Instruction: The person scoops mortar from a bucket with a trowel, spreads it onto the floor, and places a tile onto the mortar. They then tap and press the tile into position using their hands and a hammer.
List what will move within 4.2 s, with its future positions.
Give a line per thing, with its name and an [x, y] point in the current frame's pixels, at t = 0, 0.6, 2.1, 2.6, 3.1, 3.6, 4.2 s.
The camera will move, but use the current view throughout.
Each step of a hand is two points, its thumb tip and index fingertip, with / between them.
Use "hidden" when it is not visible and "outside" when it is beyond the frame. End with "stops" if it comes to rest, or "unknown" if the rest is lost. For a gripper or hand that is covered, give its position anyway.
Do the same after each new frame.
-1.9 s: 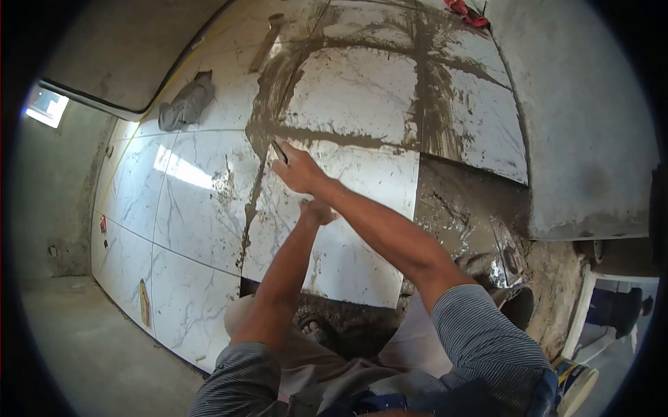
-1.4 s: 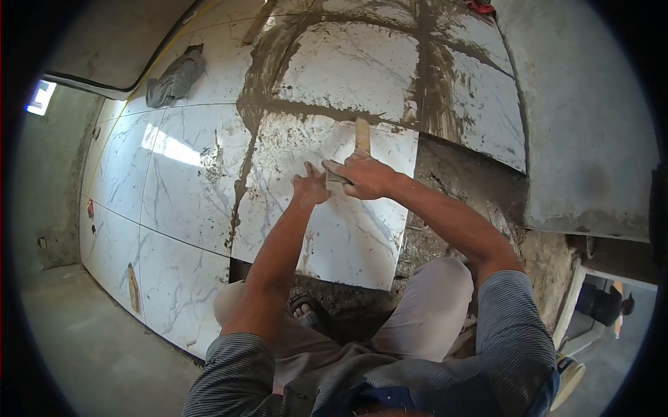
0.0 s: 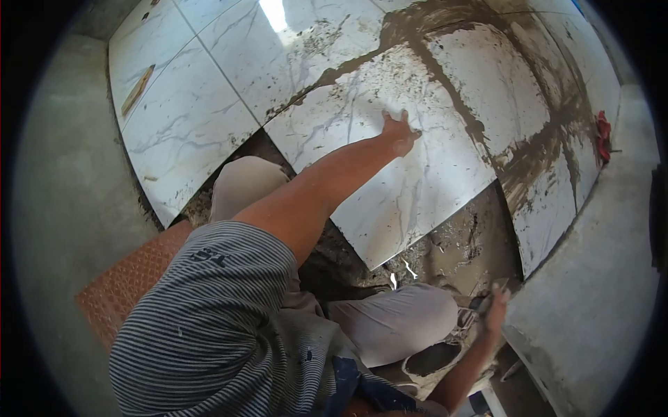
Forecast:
hammer with wooden handle: [491, 299] [482, 219] [491, 135] [492, 138] [494, 138] [494, 198] [466, 307]
left hand: [401, 151]/[419, 131] [406, 139]/[416, 127] [397, 148]/[422, 133] [397, 150]/[423, 132] [397, 150]/[423, 131] [414, 139]/[417, 122] [406, 148]/[419, 123]
right hand: [497, 286]/[501, 280] [474, 207]/[485, 192] [484, 126]/[493, 124] [483, 126]/[494, 126] [484, 125]/[495, 125] [490, 171]/[497, 160] [472, 298]/[463, 294]

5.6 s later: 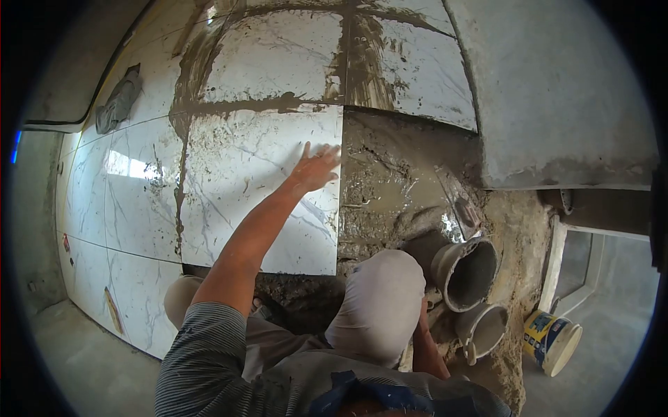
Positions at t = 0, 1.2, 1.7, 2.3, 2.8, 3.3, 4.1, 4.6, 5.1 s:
left hand: [334, 175]/[340, 155] [267, 155]/[257, 132] [196, 190]/[185, 172] outside unknown
right hand: [414, 290]/[410, 284] [407, 260]/[415, 255] [434, 221]/[439, 214] [537, 355]/[533, 340] [627, 289]/[612, 296] [605, 345]/[591, 340] outside outside [530, 412]/[529, 400]

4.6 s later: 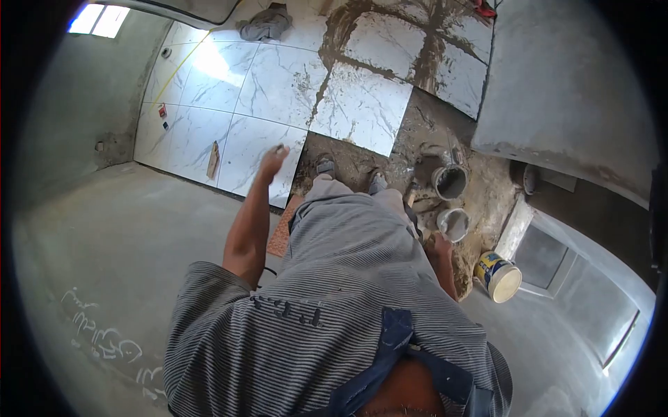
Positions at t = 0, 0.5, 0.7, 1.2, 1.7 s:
left hand: [288, 147]/[282, 145] [306, 204]/[302, 204] [318, 213]/[312, 212] [339, 190]/[327, 186] [381, 161]/[370, 152]
right hand: [436, 231]/[434, 233] [462, 205]/[463, 207] [477, 201]/[472, 205] [460, 250]/[457, 253] [438, 273]/[433, 275]

